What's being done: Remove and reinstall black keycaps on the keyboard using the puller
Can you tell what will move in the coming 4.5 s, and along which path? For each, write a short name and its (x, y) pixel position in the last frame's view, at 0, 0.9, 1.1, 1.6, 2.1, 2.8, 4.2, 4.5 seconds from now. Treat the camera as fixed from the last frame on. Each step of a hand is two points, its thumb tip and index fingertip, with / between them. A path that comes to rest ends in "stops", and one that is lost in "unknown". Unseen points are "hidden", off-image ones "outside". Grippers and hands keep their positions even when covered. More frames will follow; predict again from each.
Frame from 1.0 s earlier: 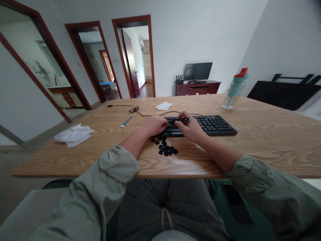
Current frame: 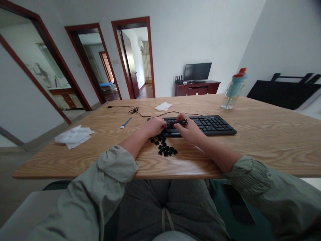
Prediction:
black keycap puller: (182, 123) (181, 123) (178, 120) (175, 118) stops
left hand: (164, 127)/(165, 130) (164, 127)/(165, 126) (164, 127)/(165, 124) (163, 126)/(167, 115) (163, 126)/(169, 115) (164, 124)/(169, 115) (169, 124)/(168, 124) (166, 121)/(168, 123)
right hand: (175, 124)/(177, 122) (176, 127)/(175, 124) (172, 124)/(172, 122) (169, 120)/(170, 117) stops

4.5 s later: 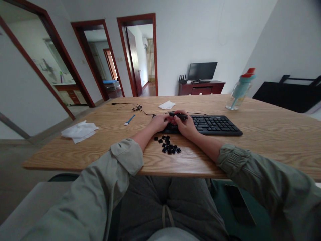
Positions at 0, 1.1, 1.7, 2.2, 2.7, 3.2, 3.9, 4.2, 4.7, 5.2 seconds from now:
black keycap puller: (181, 116) (180, 118) (180, 117) (179, 109) (176, 106) stops
right hand: (175, 117)/(174, 114) (175, 119)/(173, 116) (174, 118)/(173, 115) (174, 106)/(175, 113) (168, 110)/(170, 114) (167, 111)/(170, 114) (168, 114)/(168, 117) (169, 118)/(168, 118) stops

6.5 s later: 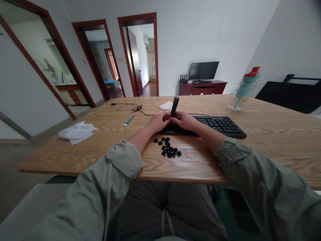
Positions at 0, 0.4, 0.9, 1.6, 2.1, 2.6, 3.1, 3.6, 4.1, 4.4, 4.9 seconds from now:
black keycap puller: (175, 106) (178, 110) (176, 110) (183, 118) (185, 131) (186, 116) (185, 118) (186, 124) (187, 120) (182, 110) (182, 113)
left hand: (171, 121)/(171, 118) (171, 123)/(172, 119) (171, 123)/(172, 120) (170, 124)/(172, 125) (169, 126)/(173, 128) (170, 125)/(171, 126) (170, 123)/(171, 125) (170, 125)/(172, 128) (171, 124)/(172, 126) (170, 123)/(171, 124) (170, 123)/(171, 124)
right hand: (170, 120)/(167, 117) (173, 122)/(169, 120) (171, 121)/(168, 119) (174, 120)/(174, 119) (177, 133)/(172, 131) (172, 116)/(171, 115) (172, 117)/(172, 117) (175, 124)/(174, 124) (174, 121)/(173, 120) (171, 109)/(172, 116) (171, 111)/(170, 115)

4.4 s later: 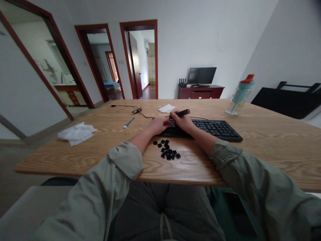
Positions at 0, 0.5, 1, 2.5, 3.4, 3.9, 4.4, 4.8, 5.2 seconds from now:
black keycap puller: (182, 113) (182, 117) (181, 119) (199, 110) (196, 112) (218, 101) (230, 112) (237, 120) (243, 126)
left hand: (170, 126)/(170, 126) (169, 125)/(170, 126) (169, 125)/(170, 126) (165, 118)/(165, 115) (175, 133)/(183, 132) (168, 127)/(171, 124) (159, 123)/(160, 119) (162, 125)/(160, 120) (163, 124)/(163, 120)
right hand: (170, 112)/(171, 119) (171, 114)/(170, 118) (169, 116)/(167, 116) (187, 103)/(184, 112) (185, 104)/(181, 114) (210, 105)/(211, 104) unknown

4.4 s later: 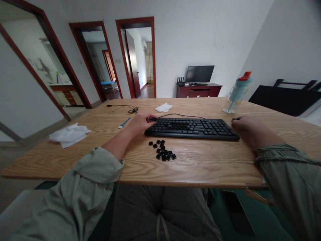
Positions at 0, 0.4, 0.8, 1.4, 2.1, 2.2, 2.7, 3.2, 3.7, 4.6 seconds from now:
black keycap puller: (225, 111) (234, 118) (241, 125) stops
black keycap: (174, 157) (174, 157) (174, 157) (174, 157) (172, 146) (172, 141) (172, 134) (173, 133) hidden hidden
left hand: (155, 123)/(156, 118) (158, 124)/(156, 120) (158, 124)/(159, 119) (157, 134)/(156, 130) (150, 159)/(156, 155) (155, 154)/(158, 149) (173, 139)/(174, 134) (171, 136)/(172, 132) (161, 125)/(161, 123) (161, 127)/(162, 127)

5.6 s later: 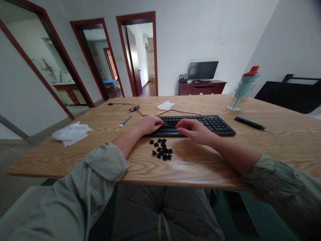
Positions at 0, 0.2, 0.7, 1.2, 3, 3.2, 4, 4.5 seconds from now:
black keycap puller: (250, 123) (250, 123) (250, 123) (250, 123) (245, 119) (231, 108) (178, 107) (180, 105)
left hand: (162, 125)/(164, 125) (160, 125)/(164, 125) (158, 126)/(164, 126) (157, 127)/(164, 126) (133, 122)/(135, 120) (139, 116)/(141, 114) (170, 125)/(172, 122) (173, 128)/(170, 125)
right hand: (177, 130)/(176, 130) (177, 130)/(176, 131) (177, 130)/(176, 131) (177, 132)/(176, 133) (243, 124)/(245, 123) (228, 112)/(228, 112) (178, 104)/(178, 107) (179, 103)/(180, 105)

